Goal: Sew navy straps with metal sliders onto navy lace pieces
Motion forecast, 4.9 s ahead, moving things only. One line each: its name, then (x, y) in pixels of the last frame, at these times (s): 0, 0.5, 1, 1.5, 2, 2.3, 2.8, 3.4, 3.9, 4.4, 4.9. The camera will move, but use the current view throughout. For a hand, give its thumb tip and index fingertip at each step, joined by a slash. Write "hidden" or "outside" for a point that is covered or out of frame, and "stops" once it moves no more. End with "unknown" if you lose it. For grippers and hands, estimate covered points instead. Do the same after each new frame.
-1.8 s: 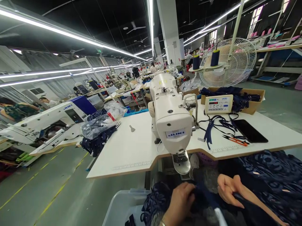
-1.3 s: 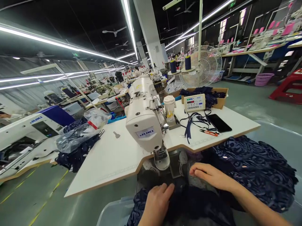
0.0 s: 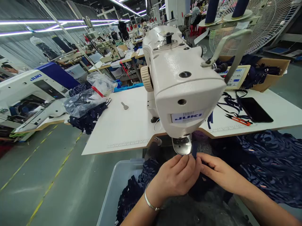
navy lace garment piece: (201, 182) (193, 164) (195, 165) (195, 166) (196, 166) (195, 166) (193, 166) (195, 163) (188, 165) (194, 162) (192, 161)
left hand: (195, 171)/(200, 162) (179, 161)/(187, 150) (184, 157)/(185, 146) (185, 156)/(185, 144) (185, 156)/(185, 143) (186, 156)/(184, 144) (185, 156)/(182, 144) (184, 157)/(182, 151) (167, 158)/(175, 148) (176, 161)/(184, 146) (172, 159)/(182, 144)
right hand: (195, 165)/(188, 163) (191, 141)/(192, 141) (189, 138)/(187, 140) (187, 135)/(190, 143) (187, 135)/(192, 143) (188, 135)/(193, 143) (187, 135)/(191, 142) (199, 147)/(198, 148) (184, 144)/(184, 146) (188, 135)/(191, 136) (187, 135)/(189, 135)

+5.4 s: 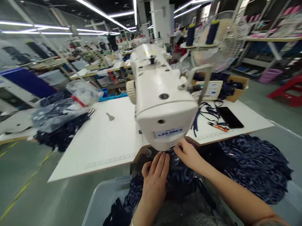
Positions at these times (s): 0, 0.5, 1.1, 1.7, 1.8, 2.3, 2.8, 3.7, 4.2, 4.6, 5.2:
navy lace garment piece: (179, 175) (181, 169) (177, 169) (176, 166) (176, 163) (177, 163) (177, 178) (178, 177) (178, 175) (178, 170) (178, 169)
navy strap with metal slider: hidden (217, 111) (219, 110) (220, 104) (255, 103) (192, 146) (192, 141) (190, 140) (183, 145) (180, 146) (179, 149)
left hand: (157, 174)/(169, 155) (158, 173)/(171, 154) (161, 172)/(170, 161) (179, 168)/(171, 156) (180, 167)/(172, 157) (179, 167)/(179, 157) (171, 173)/(176, 163) (171, 173)/(176, 162) (171, 174)/(177, 164) (175, 173)/(179, 163) (175, 172)/(180, 162)
right hand: (175, 145)/(175, 145) (190, 130)/(192, 131) (223, 110)/(217, 115) (227, 101)/(222, 107) (263, 102)/(255, 111) (193, 138)/(185, 141) (183, 145)/(183, 142) (183, 148)/(183, 149) (181, 145)/(179, 148) (176, 150)/(175, 146) (177, 150)/(178, 148)

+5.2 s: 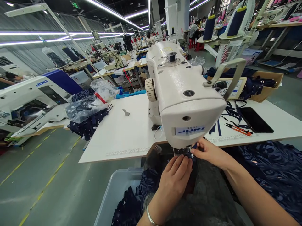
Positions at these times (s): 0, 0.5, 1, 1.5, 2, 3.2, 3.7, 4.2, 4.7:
navy lace garment piece: (191, 168) (191, 168) (192, 165) (192, 158) (193, 157) (195, 161) (195, 161) (195, 160) (194, 157)
left hand: (188, 171)/(194, 161) (188, 172)/(193, 162) (190, 171)/(194, 159) (195, 167)/(191, 153) (195, 161)/(190, 151) (193, 162)/(187, 151) (193, 166)/(190, 154) (195, 163)/(190, 151) (195, 162)/(190, 151)
right hand: (190, 149)/(191, 148) (190, 150)/(188, 145) (190, 147)/(189, 144) (185, 138)/(178, 134) (181, 136)/(182, 140) (183, 137)/(179, 138) (184, 138)/(177, 136) (184, 136)/(179, 136) (185, 135)/(179, 134)

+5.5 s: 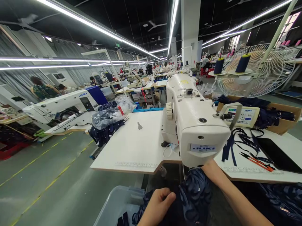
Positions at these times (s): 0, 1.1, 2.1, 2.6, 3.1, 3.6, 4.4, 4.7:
navy lace garment piece: (193, 191) (193, 204) (204, 212) (206, 214) (211, 222) (203, 213) (211, 216) (211, 217)
navy strap with metal slider: hidden (207, 190) (206, 199) (206, 200) (212, 211) (207, 196) (223, 204) (222, 203)
left hand: (175, 193)/(165, 203) (187, 191)/(191, 195) (199, 205)/(204, 212) (199, 202)/(205, 208) (211, 220)/(211, 219) (202, 202)/(196, 199) (204, 207)/(206, 205) (204, 207)/(208, 205)
right hand: (193, 157)/(187, 152) (223, 187)/(218, 186) (207, 198)/(202, 201) (209, 203)/(205, 208) (206, 196)/(208, 203) (219, 189)/(215, 188) (213, 206)/(212, 212) (214, 208)/(212, 214)

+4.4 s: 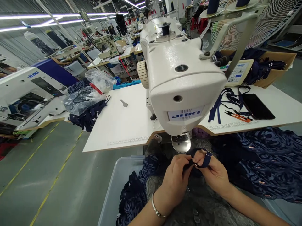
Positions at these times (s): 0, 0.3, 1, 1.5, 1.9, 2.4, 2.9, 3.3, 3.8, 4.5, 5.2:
navy lace garment piece: (194, 171) (194, 171) (187, 163) (187, 159) (190, 156) (192, 150) (193, 150) (196, 165) (194, 169) (195, 168) (196, 170)
navy strap with metal slider: (206, 159) (205, 159) (186, 144) (188, 139) (187, 137) (186, 137) (186, 138) (193, 143) (198, 151) (185, 147) (192, 150)
left hand: (189, 165)/(190, 164) (189, 165)/(192, 164) (182, 154)/(175, 152) (178, 156)/(182, 148) (180, 156)/(187, 149) (186, 154)/(186, 144) (184, 155)/(188, 146) (192, 159)/(184, 145) (183, 158)/(186, 160) (189, 159)/(192, 160) (191, 162)/(194, 161)
right hand: (197, 162)/(196, 167) (198, 164)/(196, 168) (186, 149)/(186, 151) (184, 140)/(187, 138) (185, 139)/(188, 139) (185, 129)/(188, 132) (187, 133)/(191, 138) (191, 150)/(193, 156) (195, 159)/(190, 161) (188, 152)/(191, 159) (193, 158)/(192, 159)

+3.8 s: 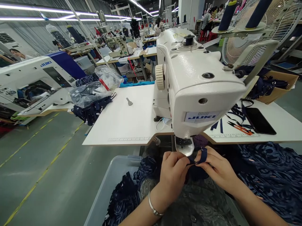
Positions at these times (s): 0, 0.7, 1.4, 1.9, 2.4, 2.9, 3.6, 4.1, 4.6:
navy lace garment piece: (197, 172) (198, 172) (199, 174) (197, 173) (199, 175) (194, 162) (196, 158) (197, 155) (196, 153)
navy strap with metal slider: (203, 155) (189, 150) (196, 154) (202, 157) (202, 159) (190, 143) stops
left hand: (187, 161)/(190, 163) (193, 162)/(195, 164) (194, 165)/(197, 166) (192, 163)/(196, 161) (193, 164)/(196, 165) (181, 153)/(185, 145) (185, 158)/(191, 150) (188, 155)/(189, 145) (188, 155)/(188, 142)
right hand: (198, 163)/(194, 164) (192, 156)/(194, 162) (196, 162)/(195, 163) (199, 165)/(198, 165) (199, 163)/(199, 168) (190, 146)/(189, 146) (191, 135)/(191, 137) (189, 130)/(184, 130) (188, 130)/(182, 126)

